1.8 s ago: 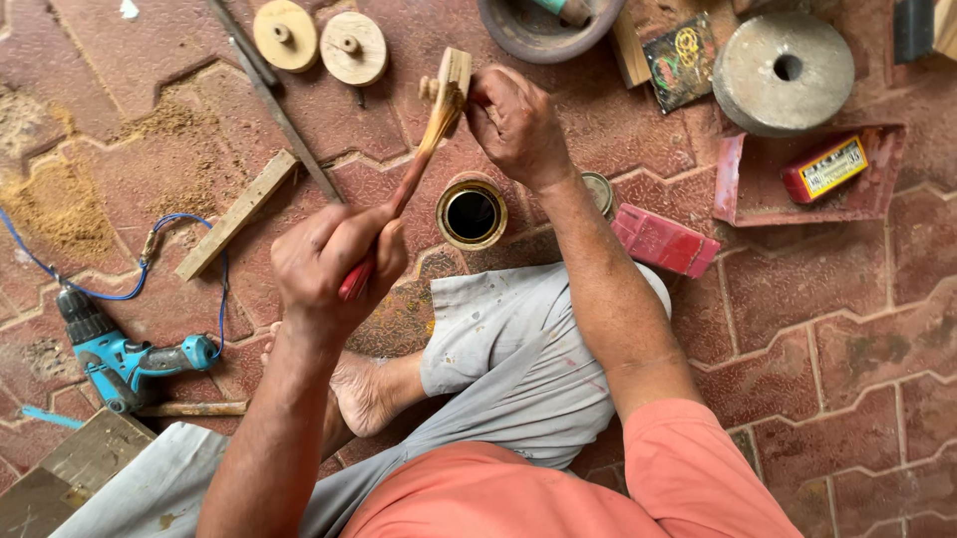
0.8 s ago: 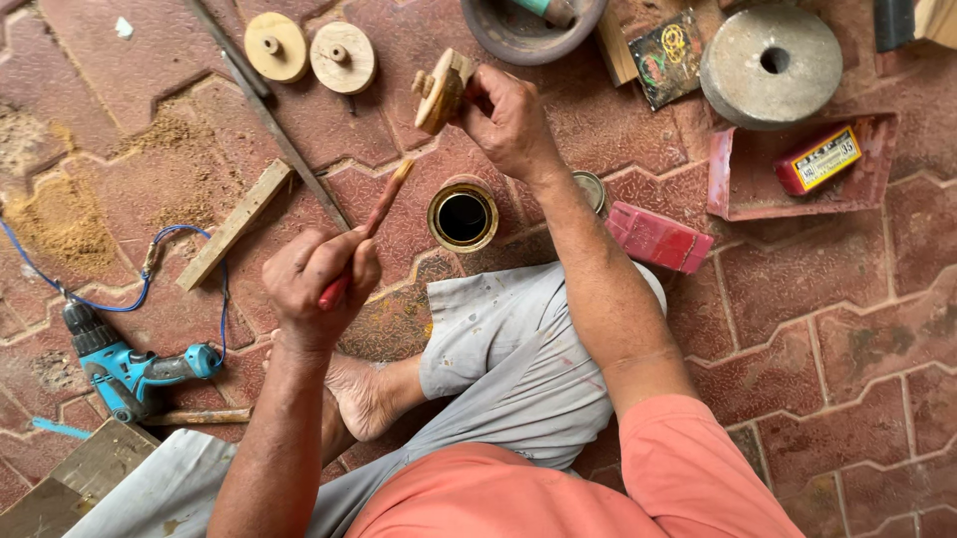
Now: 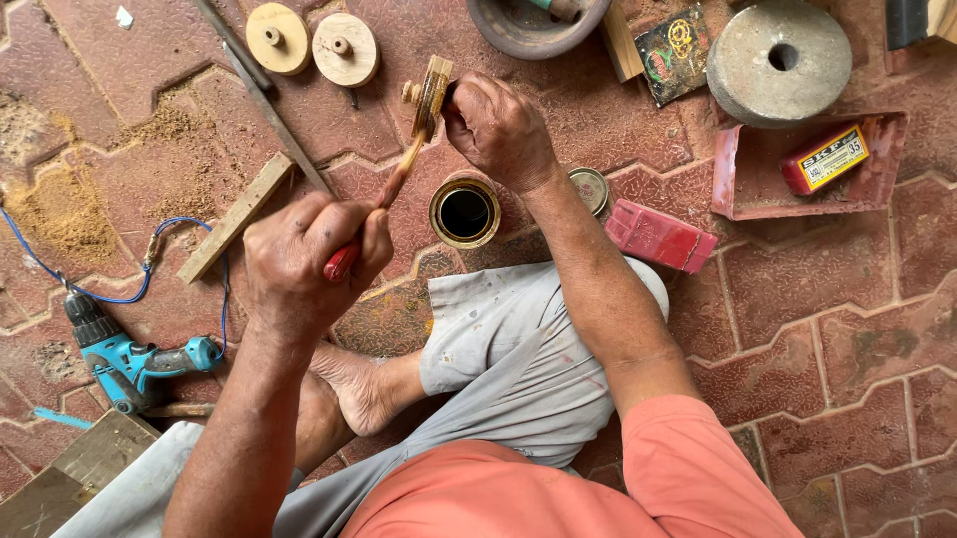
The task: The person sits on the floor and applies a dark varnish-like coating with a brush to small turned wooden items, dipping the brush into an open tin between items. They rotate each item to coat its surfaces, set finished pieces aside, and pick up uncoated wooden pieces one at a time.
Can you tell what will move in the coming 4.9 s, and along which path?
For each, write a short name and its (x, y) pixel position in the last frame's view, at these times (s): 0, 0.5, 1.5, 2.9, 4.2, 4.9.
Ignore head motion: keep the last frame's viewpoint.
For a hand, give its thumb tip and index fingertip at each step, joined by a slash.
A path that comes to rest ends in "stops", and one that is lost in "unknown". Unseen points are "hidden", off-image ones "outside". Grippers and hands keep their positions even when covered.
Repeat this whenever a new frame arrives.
red-handled paintbrush: (386, 197) (391, 204) (434, 245) (387, 241) (363, 142) (344, 242)
wooden wheel with hub: (429, 97) (432, 100) (444, 85) (441, 84) (420, 118) (416, 120)
left hand: (382, 201)/(367, 209) (387, 211)/(379, 214) (448, 240)/(431, 242) (380, 236)/(372, 243) (355, 135)/(349, 157) (341, 209)/(332, 233)
right hand: (445, 109)/(459, 105) (447, 107)/(459, 102) (459, 99)/(470, 92) (458, 100)/(468, 89) (437, 132)/(445, 120) (434, 134)/(445, 123)

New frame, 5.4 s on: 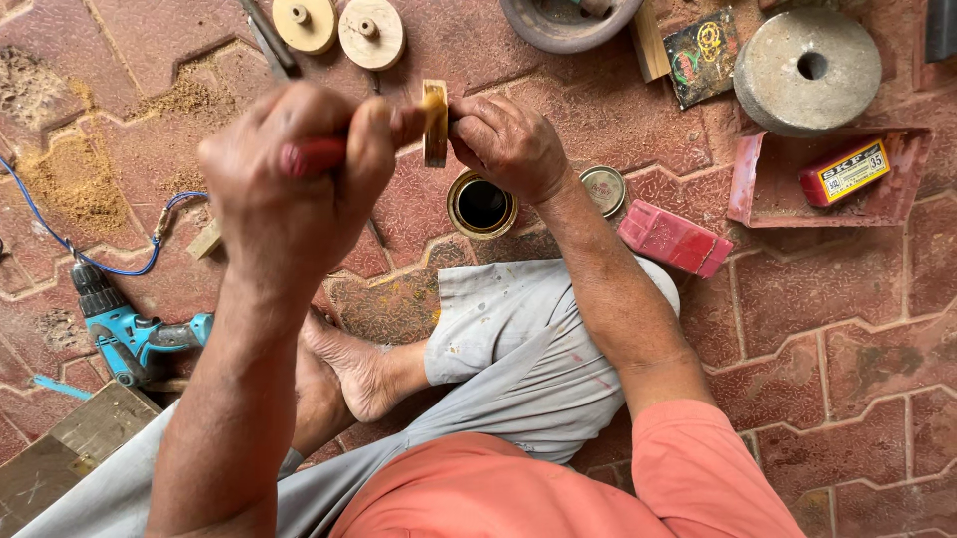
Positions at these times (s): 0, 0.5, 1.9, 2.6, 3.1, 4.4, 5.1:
red-handled paintbrush: (371, 131) (365, 81) (336, 162) (379, 181) (341, 128) (310, 170) (330, 240)
wooden wheel with hub: (434, 124) (428, 128) (429, 129) (430, 132) (422, 149) (422, 166) (421, 162)
left hand: (373, 106)/(349, 147) (371, 49)/(344, 85) (344, 147)/(323, 178) (382, 173)/(361, 199) (322, 87)/(298, 129) (323, 145)/(289, 191) (338, 191)/(307, 228)
right hand: (452, 140)/(459, 127) (445, 141)/(453, 132) (445, 141)/(454, 130) (446, 144)/(457, 134) (440, 169)/(449, 153) (444, 183)/(449, 166) (451, 179)/(453, 167)

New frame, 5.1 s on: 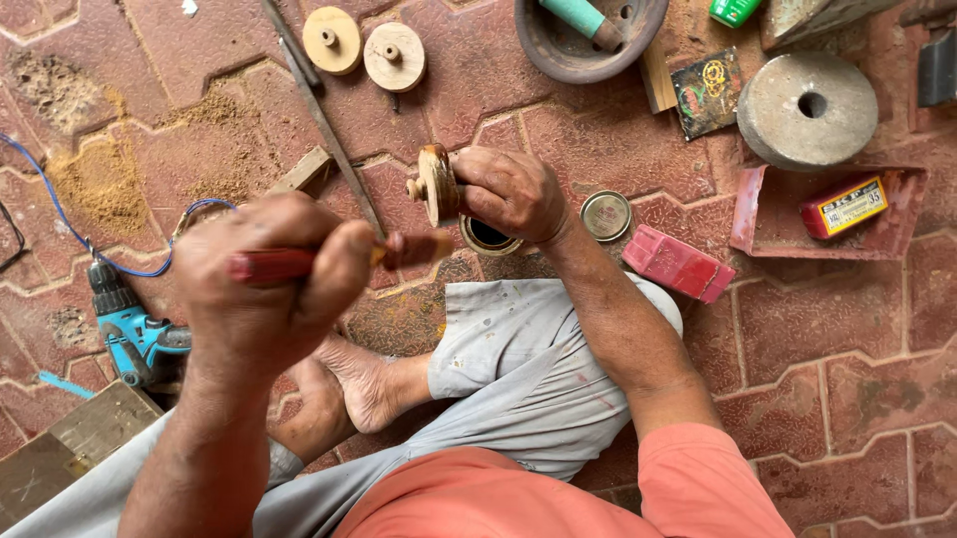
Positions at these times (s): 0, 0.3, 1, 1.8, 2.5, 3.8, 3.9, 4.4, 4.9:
red-handled paintbrush: (351, 257) (279, 114) (352, 234) (383, 250) (334, 213) (381, 238) (396, 237) (374, 262) (349, 237)
wooden wheel with hub: (435, 185) (430, 200) (430, 197) (426, 194) (433, 198) (437, 172) (439, 171) (443, 170) (460, 150)
left hand: (362, 212)/(330, 245) (254, 58)/(259, 119) (364, 192)/(319, 225) (399, 226)/(356, 253) (345, 197)/(319, 229) (388, 240)/(365, 243) (399, 240)/(377, 248) (389, 224)/(361, 250) (339, 226)/(317, 232)
right hand: (463, 202)/(465, 191) (461, 219)/(462, 206) (458, 214)/(459, 201) (449, 216)/(455, 201) (451, 212)/(458, 197) (452, 199)/(466, 181) (451, 198)/(467, 179) (454, 185)/(471, 174) (464, 173)/(481, 146)

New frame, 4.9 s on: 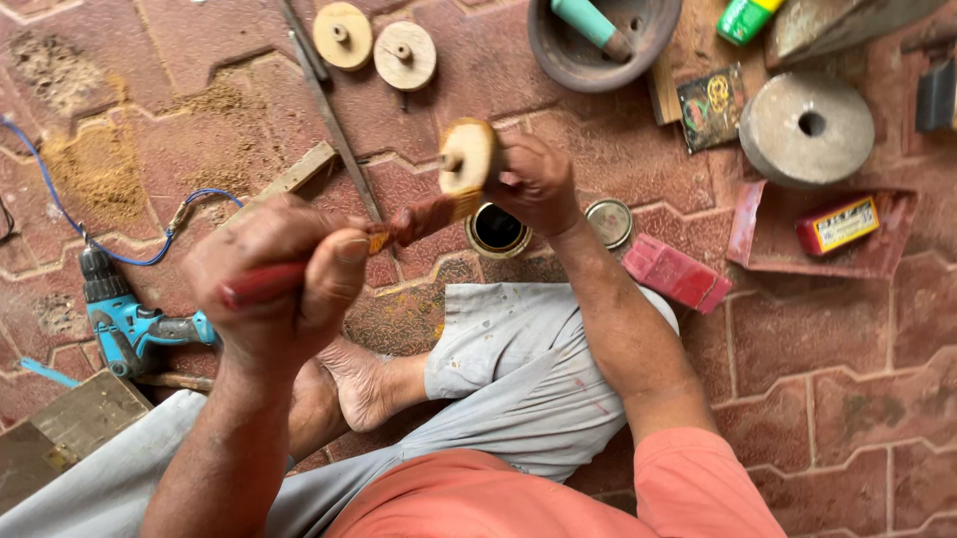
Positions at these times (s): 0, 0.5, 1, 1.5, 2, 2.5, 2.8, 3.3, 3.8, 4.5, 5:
red-handled paintbrush: (366, 242) (399, 227) (482, 241) (415, 236) (409, 230) (382, 170) (328, 146) (454, 261) (345, 214) (364, 206) (388, 204)
wooden wheel with hub: (468, 158) (562, 95) (551, 99) (555, 105) (552, 118) (544, 141) (514, 155) (503, 146) (515, 160) (516, 178) (519, 178)
left hand: (358, 231)/(336, 235) (388, 215)/(387, 213) (498, 233)/(486, 222) (406, 222)/(408, 226) (394, 215)/(398, 218) (354, 151)/(357, 154) (325, 140)/(322, 142) (447, 262)/(440, 256) (318, 206)/(321, 204) (364, 196)/(351, 198) (395, 189)/(373, 199)
right hand: (471, 181)/(489, 155) (566, 121)/(566, 85) (561, 132)/(557, 92) (566, 134)/(562, 92) (569, 127)/(560, 92) (548, 137)/(533, 120) (522, 153)/(512, 139) (512, 148)/(508, 133) (513, 164)/(499, 140) (520, 185)/(504, 157) (516, 190)/(503, 159)

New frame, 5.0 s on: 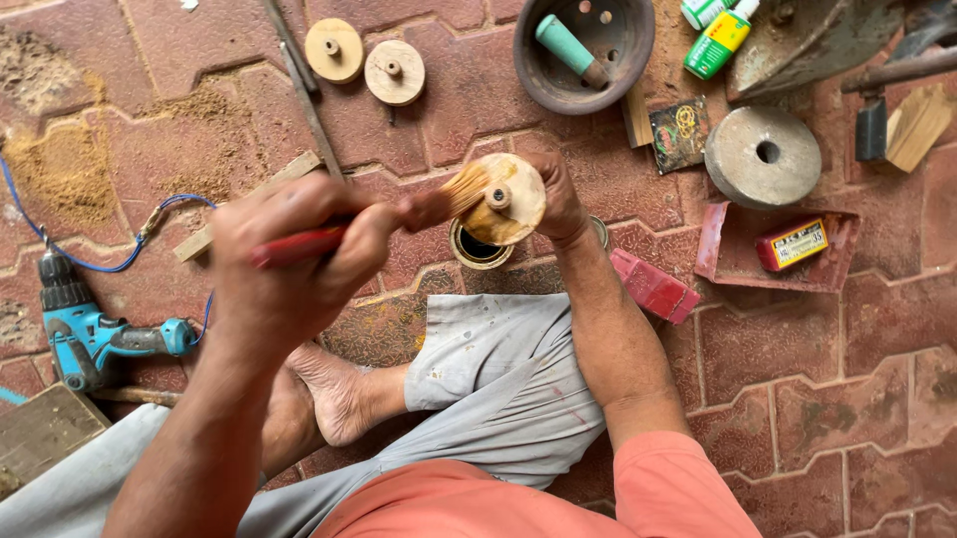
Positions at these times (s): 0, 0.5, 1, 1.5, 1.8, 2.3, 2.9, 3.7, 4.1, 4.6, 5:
red-handled paintbrush: (381, 218) (366, 244) (406, 276) (373, 242) (420, 234) (415, 252) (390, 258) (332, 162) (352, 177) (422, 232) (401, 213)
wooden wheel with hub: (501, 197) (471, 179) (476, 170) (468, 170) (460, 177) (460, 179) (460, 175) (477, 160) (493, 166) (499, 149) (505, 154)
left hand: (389, 205)/(366, 214) (352, 248)/(342, 232) (413, 285)/(412, 265) (373, 250)/(366, 229) (428, 241)/(428, 220) (404, 250)/(402, 239) (392, 259)/(389, 246) (329, 215)/(316, 165) (338, 250)/(330, 168) (409, 246)/(406, 215) (399, 230)/(403, 211)
right hand: (498, 209)/(486, 180) (471, 193)/(470, 168) (476, 182)/(478, 156) (470, 189)/(474, 164) (465, 186)/(469, 167) (462, 194)/(469, 171) (463, 191)/(470, 167) (479, 172)/(476, 157) (513, 159)/(490, 137) (522, 162)/(497, 136) (535, 166)/(499, 131)

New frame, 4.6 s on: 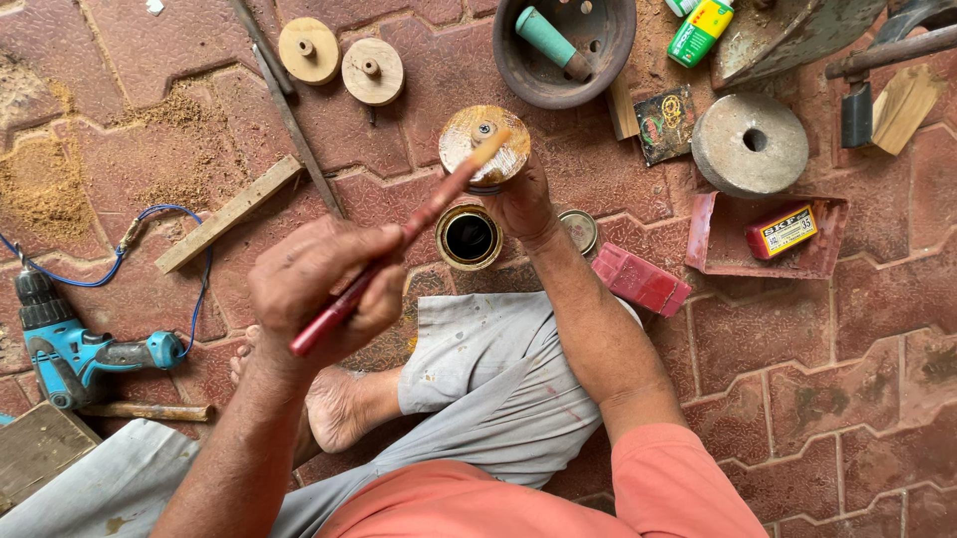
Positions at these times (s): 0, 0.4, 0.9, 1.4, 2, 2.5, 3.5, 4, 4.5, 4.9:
red-handled paintbrush: (404, 239) (381, 219) (428, 252) (429, 252) (369, 243) (352, 253) (313, 224) (295, 120) (346, 161) (435, 261)
wooden wheel with hub: (483, 146) (490, 152) (477, 151) (471, 149) (471, 162) (463, 170) (446, 189) (438, 213) (436, 214) (492, 148)
left hand: (392, 253)/(386, 223) (380, 237)/(383, 218) (418, 275)/(426, 250) (417, 281)/(424, 255) (362, 270)/(363, 240) (351, 275)/(350, 246) (305, 242)/(317, 214) (312, 156)/(333, 132) (365, 188)/(369, 168) (438, 263)/(441, 252)
right hand: (507, 159)/(481, 132) (520, 163)/(483, 127) (499, 162)/(475, 144) (480, 162)/(480, 136) (475, 173)/(478, 131) (459, 185)/(468, 154) (455, 198)/(460, 177) (449, 224)/(452, 200) (453, 220)/(456, 195) (497, 158)/(506, 138)

